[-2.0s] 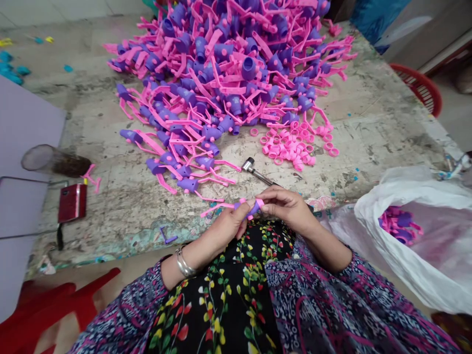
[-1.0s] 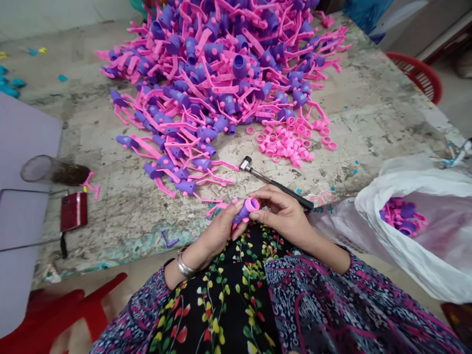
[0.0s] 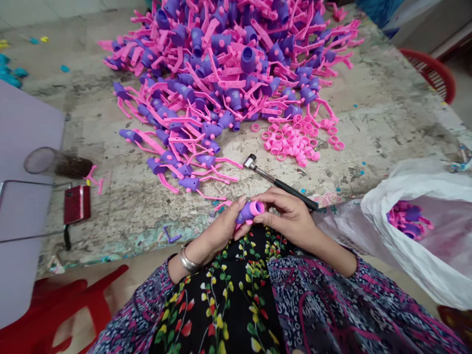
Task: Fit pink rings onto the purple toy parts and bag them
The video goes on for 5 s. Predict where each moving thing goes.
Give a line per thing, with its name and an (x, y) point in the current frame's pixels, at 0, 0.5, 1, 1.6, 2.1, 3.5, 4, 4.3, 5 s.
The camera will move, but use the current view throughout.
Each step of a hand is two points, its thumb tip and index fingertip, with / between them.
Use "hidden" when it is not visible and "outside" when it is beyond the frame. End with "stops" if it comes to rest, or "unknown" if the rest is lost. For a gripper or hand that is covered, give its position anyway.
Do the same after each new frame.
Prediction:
purple toy part with pink legs: (246, 212) (245, 212) (255, 215) (259, 220) (258, 223) (239, 204) (357, 177) (451, 214) hidden
pink ring: (257, 207) (257, 208) (268, 214) (274, 222) hidden (247, 198) (383, 171) hidden hidden
left hand: (243, 196)/(244, 230) (242, 195)/(244, 229) (254, 204)/(247, 236) (266, 208)/(265, 217) (266, 213)/(266, 224) (231, 189)/(247, 203) (264, 219)/(260, 203) (273, 226)/(269, 216) (240, 204)/(243, 201)
right hand: (253, 217)/(248, 203) (252, 217)/(249, 205) (275, 172)/(249, 186) (265, 179)/(241, 205) (257, 189)/(246, 198) (238, 214)/(228, 189) (365, 170)/(341, 168) outside/(450, 193) (231, 181)/(229, 179)

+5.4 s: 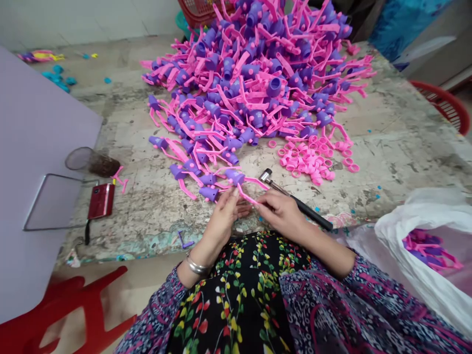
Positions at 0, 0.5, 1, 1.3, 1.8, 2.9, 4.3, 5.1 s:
purple toy part with pink legs: (237, 178) (250, 195) (269, 214) (277, 202) (266, 213) (244, 202) (249, 214) (255, 219)
pink ring: hidden hidden hidden hidden hidden (271, 208) (282, 213) (295, 215)
left hand: (242, 189)/(242, 191) (256, 206)/(250, 204) (261, 215)/(264, 205) (262, 215)/(264, 207) (257, 201)/(260, 233) (267, 210)/(263, 208) (270, 224)/(272, 221) (273, 228)/(269, 229)
right hand: (255, 204)/(252, 208) (273, 202)/(267, 188) (274, 215)/(269, 206) (277, 206)/(278, 196) (277, 211)/(270, 201) (270, 214)/(270, 203) (286, 220)/(281, 207) (304, 220)/(293, 203)

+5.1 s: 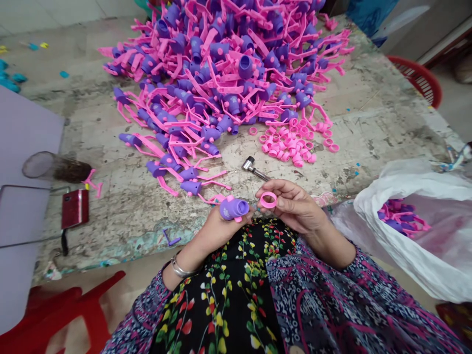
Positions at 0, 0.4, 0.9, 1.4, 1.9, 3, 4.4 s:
purple toy part with pink legs: (233, 208) (235, 210) (237, 211) (240, 211) (242, 208) stops
left hand: (253, 215)/(251, 216) (252, 216)/(248, 219) (253, 216)/(249, 217) (259, 228)/(253, 227) (249, 207)/(254, 229) (250, 205)/(253, 229) (252, 205)/(248, 227)
right hand: (277, 203)/(267, 187) (280, 204)/(273, 192) (282, 206)/(278, 196) (275, 206)/(267, 193) (271, 209)/(265, 195) (266, 209)/(261, 194) (264, 206)/(260, 196)

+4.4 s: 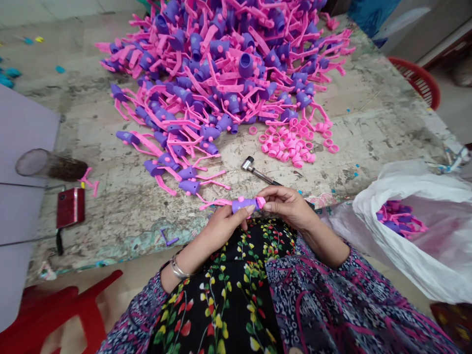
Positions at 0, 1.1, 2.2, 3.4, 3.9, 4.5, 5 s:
purple toy part with pink legs: (242, 206) (243, 204) (241, 208) (246, 217) stops
pink ring: (260, 203) (259, 201) (255, 208) (258, 216) (259, 216) (261, 214) (265, 219)
right hand: (263, 207)/(259, 196) (259, 207)/(256, 198) (252, 219)/(247, 203) (254, 227)/(250, 216) (256, 228)/(252, 215) (272, 206)/(253, 199) (254, 177)/(234, 197)

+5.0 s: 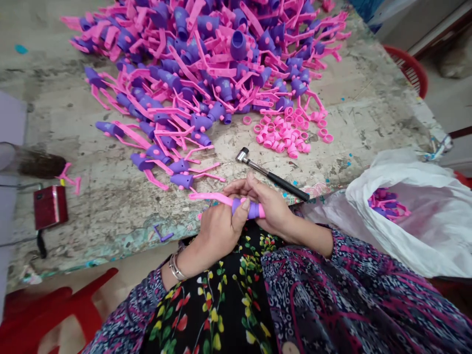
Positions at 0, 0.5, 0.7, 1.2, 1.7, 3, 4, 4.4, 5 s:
purple toy part with pink legs: (244, 207) (246, 210) (245, 210) (246, 206) (234, 189) hidden hidden hidden hidden
pink ring: (262, 210) (262, 214) (259, 214) (256, 206) (241, 184) hidden hidden hidden hidden
purple toy part with pink legs: (182, 180) (182, 180) (182, 180) (182, 180) (182, 180) (208, 180) (238, 208) (234, 189) (237, 187)
left hand: (247, 200)/(244, 206) (252, 202)/(245, 213) (251, 203)/(247, 205) (242, 193)/(240, 217) (225, 181)/(245, 191) (204, 198)/(207, 192) (229, 200)/(230, 213) (235, 174)/(239, 198) (235, 182)/(240, 196)
right hand: (250, 168)/(229, 190) (247, 181)/(237, 182) (245, 182)/(238, 184) (264, 163)/(227, 180) (238, 207)/(230, 171) (221, 187)/(221, 173) (251, 206)/(226, 207) (278, 151)/(277, 142) (270, 170)/(269, 161)

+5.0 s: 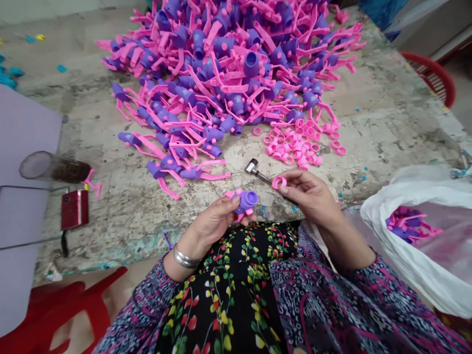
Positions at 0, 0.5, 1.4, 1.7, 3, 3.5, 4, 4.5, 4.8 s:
purple toy part with pink legs: (246, 202) (246, 209) (243, 212) stops
pink ring: (279, 183) (266, 203) (264, 206) (263, 205) (263, 207) (262, 209) (261, 211) stops
left hand: (244, 198)/(249, 210) (245, 209)/(249, 224) (242, 210)/(245, 223) (240, 209)/(244, 224) (243, 209)/(246, 228) (247, 211)/(248, 228) (248, 212)/(247, 228) (250, 213)/(245, 228) (250, 213)/(245, 225)
right hand: (279, 186)/(279, 176) (271, 210)/(265, 195) (270, 205)/(265, 198) (269, 208)/(261, 197) (267, 206)/(262, 202) (266, 209)/(263, 202) (265, 212)/(260, 205) (262, 213)/(259, 206) (260, 214)/(259, 206)

